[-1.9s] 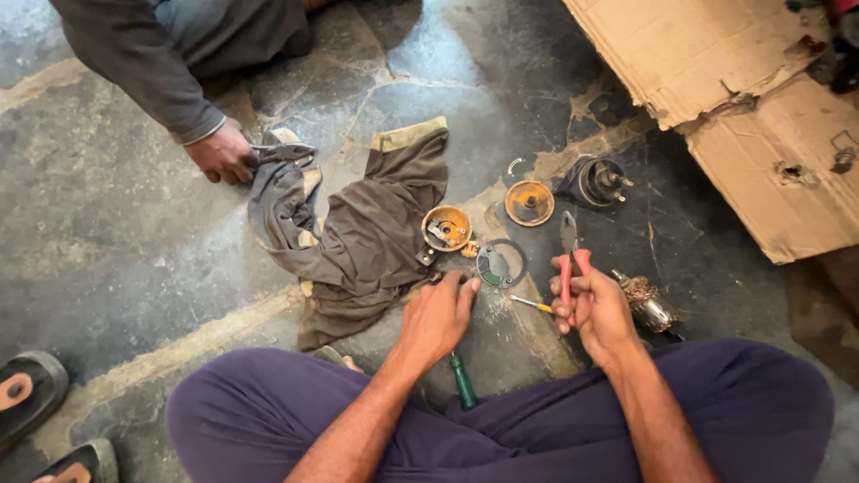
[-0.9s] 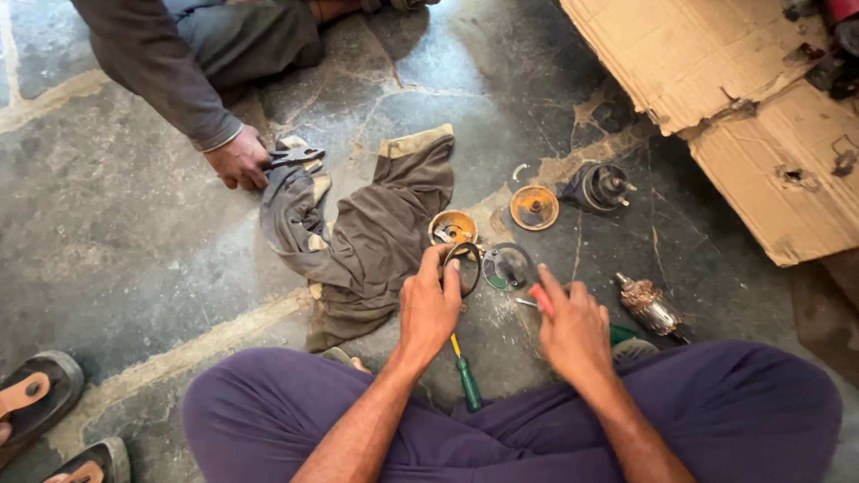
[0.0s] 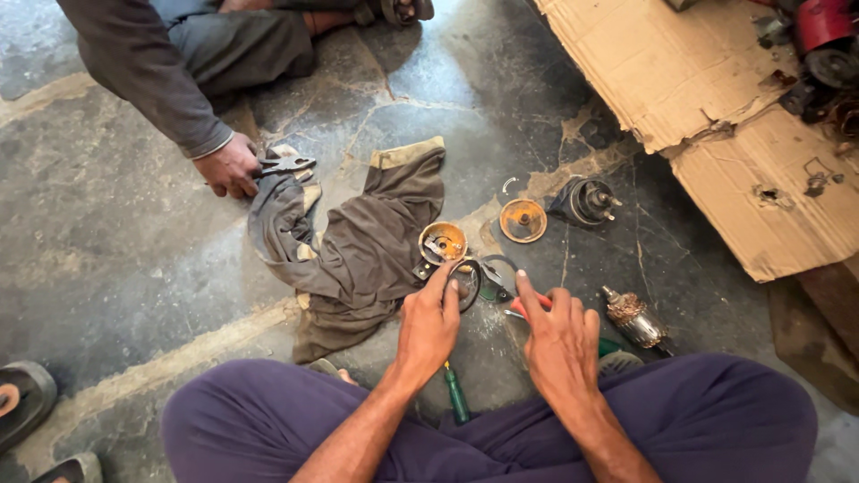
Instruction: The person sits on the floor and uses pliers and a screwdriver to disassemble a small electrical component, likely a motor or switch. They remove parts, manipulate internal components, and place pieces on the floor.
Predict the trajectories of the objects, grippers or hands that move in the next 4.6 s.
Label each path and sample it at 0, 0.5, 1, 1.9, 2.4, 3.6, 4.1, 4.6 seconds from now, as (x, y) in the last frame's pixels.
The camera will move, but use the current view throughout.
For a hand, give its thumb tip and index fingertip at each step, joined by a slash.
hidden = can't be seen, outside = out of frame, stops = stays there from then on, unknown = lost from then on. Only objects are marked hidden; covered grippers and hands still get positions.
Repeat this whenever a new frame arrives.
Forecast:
red-handled pliers: (513, 293) (513, 295) (515, 303) (515, 317) (520, 312) (517, 311) (518, 312) (510, 337)
black metal ring: (460, 284) (470, 283) (476, 291) (452, 291) (446, 288) (473, 298) (477, 292) (448, 298)
left hand: (454, 282)/(457, 259) (465, 294)/(467, 266) (474, 313)/(482, 277) (440, 278)/(453, 277) (441, 272)/(448, 267) (467, 314)/(475, 284) (480, 301)/(479, 280) (438, 268)/(450, 278)
right hand: (527, 313)/(521, 276) (533, 322)/(522, 277) (520, 316)/(536, 312) (522, 331)/(532, 323) (537, 331)/(535, 294) (523, 323)/(536, 292) (519, 321)/(534, 314) (518, 348)/(520, 330)

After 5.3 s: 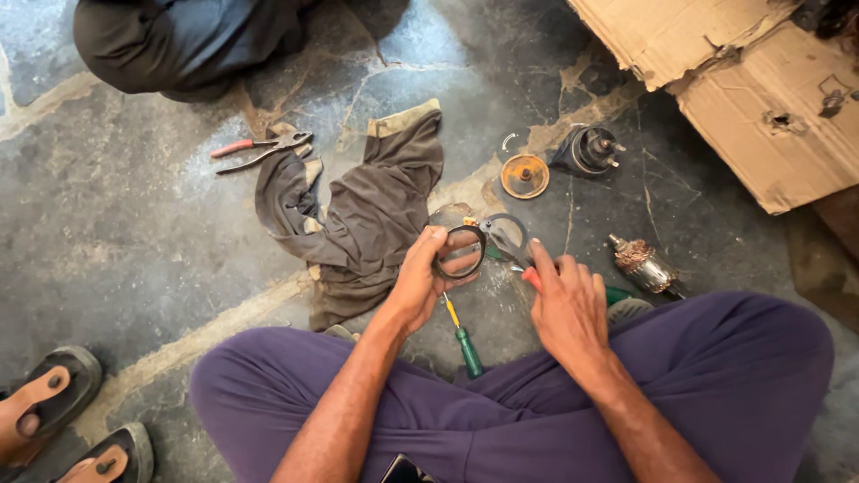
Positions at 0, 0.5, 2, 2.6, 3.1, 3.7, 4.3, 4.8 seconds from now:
red-handled pliers: (521, 266) (520, 271) (516, 279) (520, 269) (496, 260) (469, 250) (517, 288) (520, 277)
left hand: (438, 232)/(455, 234) (452, 238)/(466, 242) (430, 219)/(442, 233) (457, 237)/(463, 243) (207, 306)/(203, 291) (401, 254)/(400, 242) (438, 226)/(447, 240) (434, 229)/(447, 239)
right hand: (538, 285)/(537, 244) (529, 286)/(531, 248) (520, 289)/(528, 281) (533, 290)/(537, 256) unknown

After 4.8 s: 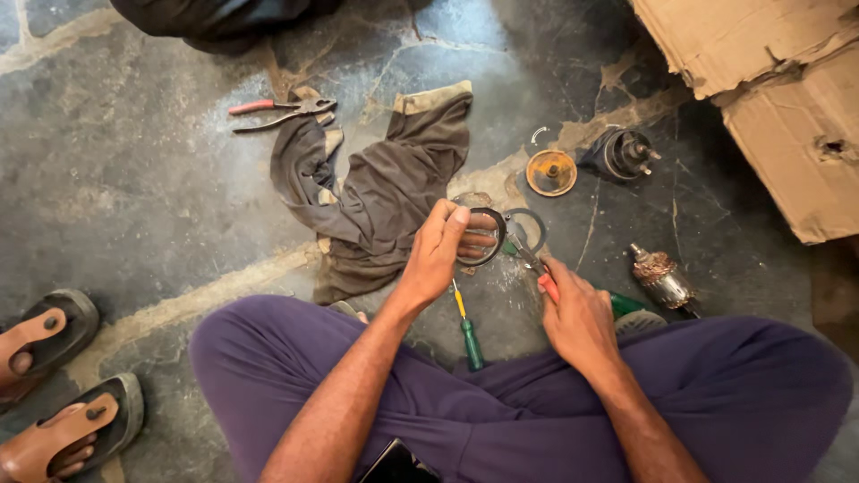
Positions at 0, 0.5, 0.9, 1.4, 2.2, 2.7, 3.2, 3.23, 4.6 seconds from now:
black metal ring: (479, 236) (478, 239) (487, 242) (495, 239) (478, 256) (471, 240) (492, 249) (493, 249) (467, 234)
left hand: (458, 211)/(469, 223) (469, 216)/(475, 227) (484, 227)/(473, 232) (493, 240)/(485, 240) (467, 222)/(481, 233) (449, 209)/(459, 226) (487, 234)/(505, 235) (490, 238)/(508, 237) (447, 210)/(456, 221)
right hand: (547, 292)/(546, 257) (538, 295)/(539, 263) (538, 301)/(535, 264) (531, 293)/(546, 285) (549, 290)/(553, 257) (558, 296)/(551, 256) (549, 295)/(551, 260) (549, 296)/(550, 260) (537, 293)/(544, 286)

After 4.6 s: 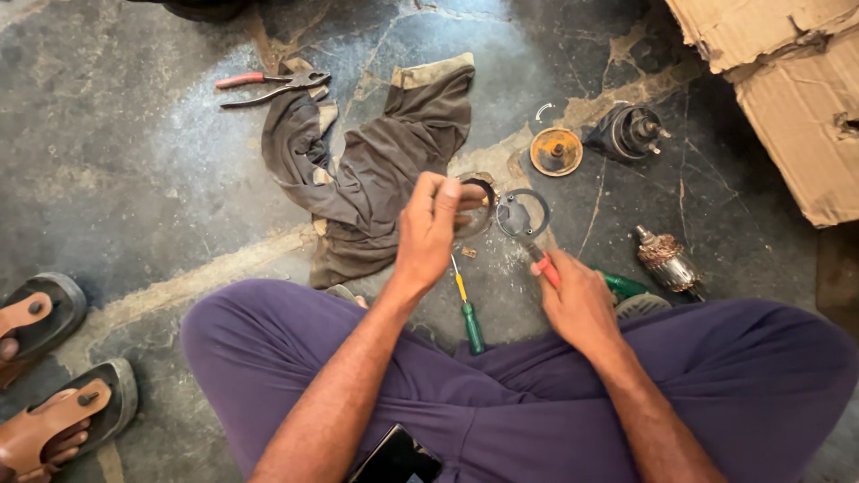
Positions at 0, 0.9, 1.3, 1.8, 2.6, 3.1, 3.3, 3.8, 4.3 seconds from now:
black metal ring: (470, 208) (504, 217) (504, 217) (505, 221) (492, 231) (486, 226) (478, 213) (502, 223) (508, 222)
left hand: (449, 183)/(458, 195) (503, 218)/(494, 220) (502, 218)/(502, 213) (508, 227)/(499, 226) (489, 209)/(492, 217) (470, 195)/(482, 210) (461, 189)/(474, 202) (495, 212)/(507, 209) (506, 228)/(513, 220)
right hand: (538, 269)/(546, 263) (550, 275)/(553, 230) (552, 274)/(556, 231) (551, 274)/(558, 231) (552, 278)/(558, 267) (554, 280)/(553, 254) (552, 281)/(554, 253) (555, 279)/(557, 246) (553, 282)/(559, 249)

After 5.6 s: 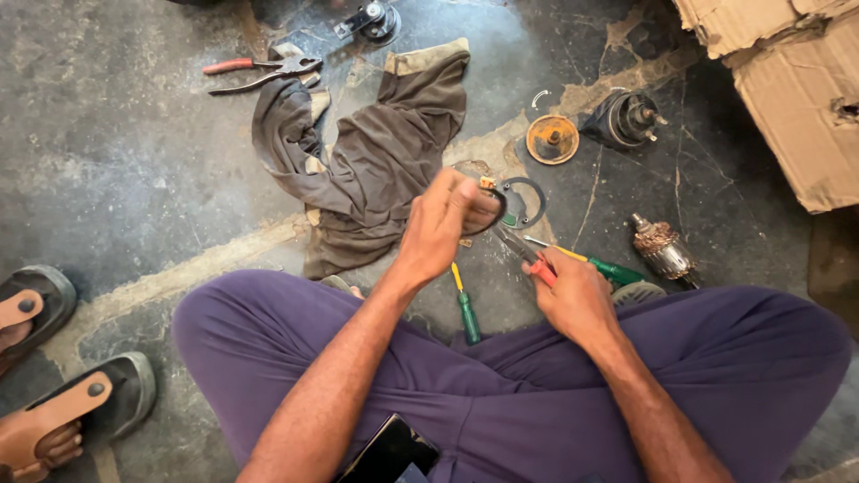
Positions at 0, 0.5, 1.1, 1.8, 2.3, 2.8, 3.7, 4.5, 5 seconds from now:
black metal ring: (482, 211) (481, 205) (496, 208) (497, 215) (476, 215) (472, 198) (488, 205) (504, 236) (488, 211)
left hand: (465, 182)/(474, 198) (474, 187)/(466, 196) (495, 204)/(492, 198) (497, 206)/(489, 203) (467, 181)/(473, 201) (454, 175)/(471, 186) (477, 190)/(495, 198) (519, 234)/(508, 229) (478, 183)/(482, 197)
right hand: (529, 268)/(541, 264) (539, 262)/(543, 233) (533, 264)/(541, 234) (526, 265)/(542, 268) (521, 273)/(535, 272) (528, 264)/(523, 263) (528, 270)/(536, 234) (521, 269)/(533, 260) (509, 279)/(531, 279)

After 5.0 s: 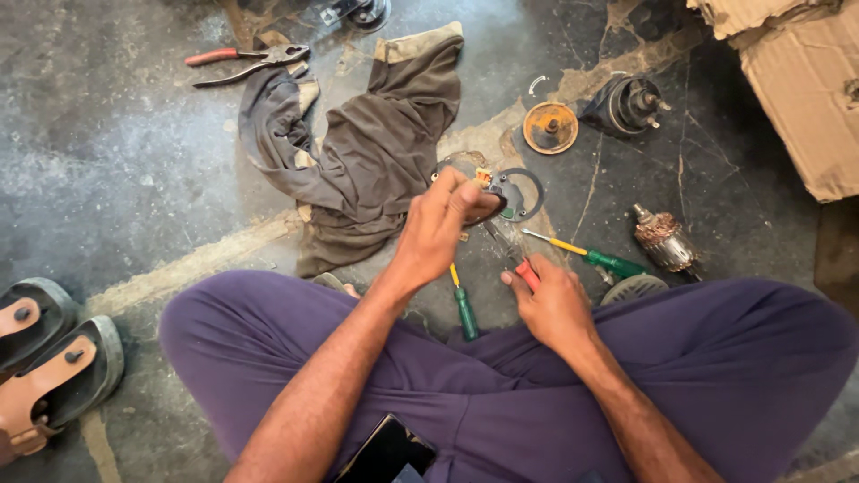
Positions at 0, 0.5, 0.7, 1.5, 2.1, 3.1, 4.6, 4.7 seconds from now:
left hand: (471, 181)/(475, 195) (469, 181)/(475, 185) (471, 183)/(480, 177) (496, 206)/(496, 193) (458, 170)/(465, 189) (475, 184)/(485, 193) (450, 171)/(466, 186) (461, 176)/(468, 191)
right hand: (506, 276)/(528, 276) (523, 270)/(523, 239) (528, 270)/(529, 235) (523, 266)/(526, 238) (514, 267)/(524, 262) (520, 271)/(521, 236) (512, 264)/(520, 255) (514, 265)/(517, 248)

